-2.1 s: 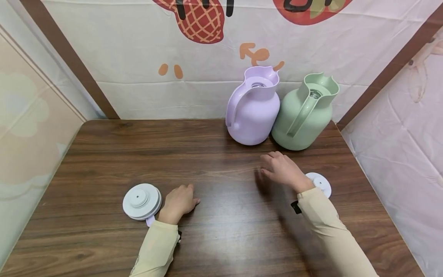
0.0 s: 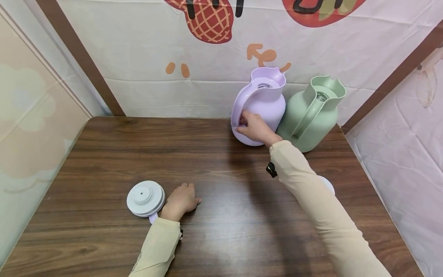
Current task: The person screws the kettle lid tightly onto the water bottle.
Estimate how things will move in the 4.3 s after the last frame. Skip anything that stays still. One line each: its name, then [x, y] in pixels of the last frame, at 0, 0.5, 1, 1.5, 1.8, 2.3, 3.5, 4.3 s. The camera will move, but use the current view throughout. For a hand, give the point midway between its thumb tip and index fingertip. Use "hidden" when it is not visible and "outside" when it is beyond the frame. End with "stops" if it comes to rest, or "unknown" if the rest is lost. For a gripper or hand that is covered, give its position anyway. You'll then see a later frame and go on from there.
purple thermos jug: [259, 109] [255, 109] [252, 108] [250, 111] [250, 114] [251, 122] [251, 135] [251, 135]
right hand: [228, 125] [231, 127] [234, 130] [238, 134] [239, 139] [241, 150] [240, 168] [240, 168]

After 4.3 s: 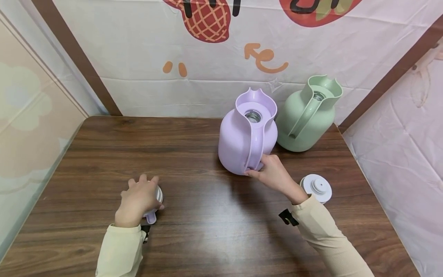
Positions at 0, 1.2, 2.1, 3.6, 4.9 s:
purple and white lid with tab: [147, 199] [145, 197] [150, 173] [165, 137] [175, 122]
left hand: [153, 193] [144, 192] [145, 171] [159, 137] [172, 123]

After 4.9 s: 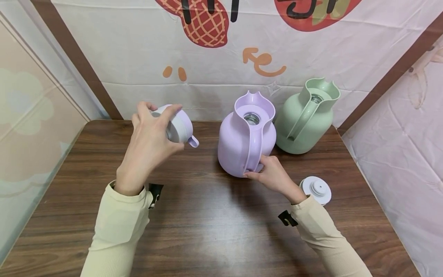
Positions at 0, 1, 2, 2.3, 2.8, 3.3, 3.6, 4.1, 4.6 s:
purple and white lid with tab: [174, 125] [183, 113] [192, 99] [198, 94] [212, 89] [228, 87] [240, 85] [255, 86] [261, 95]
left hand: [171, 126] [180, 115] [186, 99] [194, 94] [206, 89] [221, 88] [231, 85] [245, 86] [252, 94]

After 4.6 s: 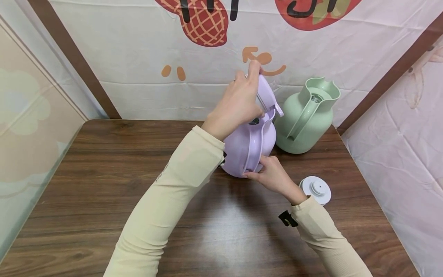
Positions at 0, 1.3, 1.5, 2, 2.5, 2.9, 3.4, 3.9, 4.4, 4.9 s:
purple and white lid with tab: [262, 95] [261, 106] stops
left hand: [252, 94] [249, 103] [248, 104] [249, 107] [252, 107] [253, 108] [252, 106] [250, 105] stops

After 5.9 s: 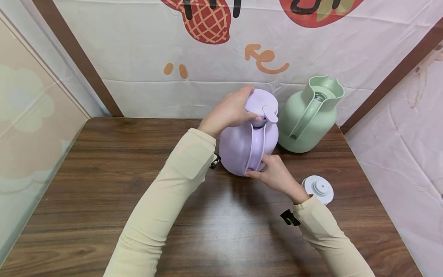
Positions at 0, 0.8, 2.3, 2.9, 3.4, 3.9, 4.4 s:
left hand: [248, 104] [247, 109] [255, 109] [255, 110] [238, 105] [231, 101] [236, 102]

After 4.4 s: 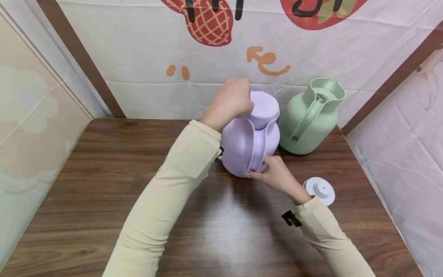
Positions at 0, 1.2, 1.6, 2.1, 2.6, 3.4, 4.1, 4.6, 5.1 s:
left hand: [238, 103] [237, 99] [241, 99] [242, 96] [244, 103] [249, 108] [247, 104] [252, 111] [248, 108]

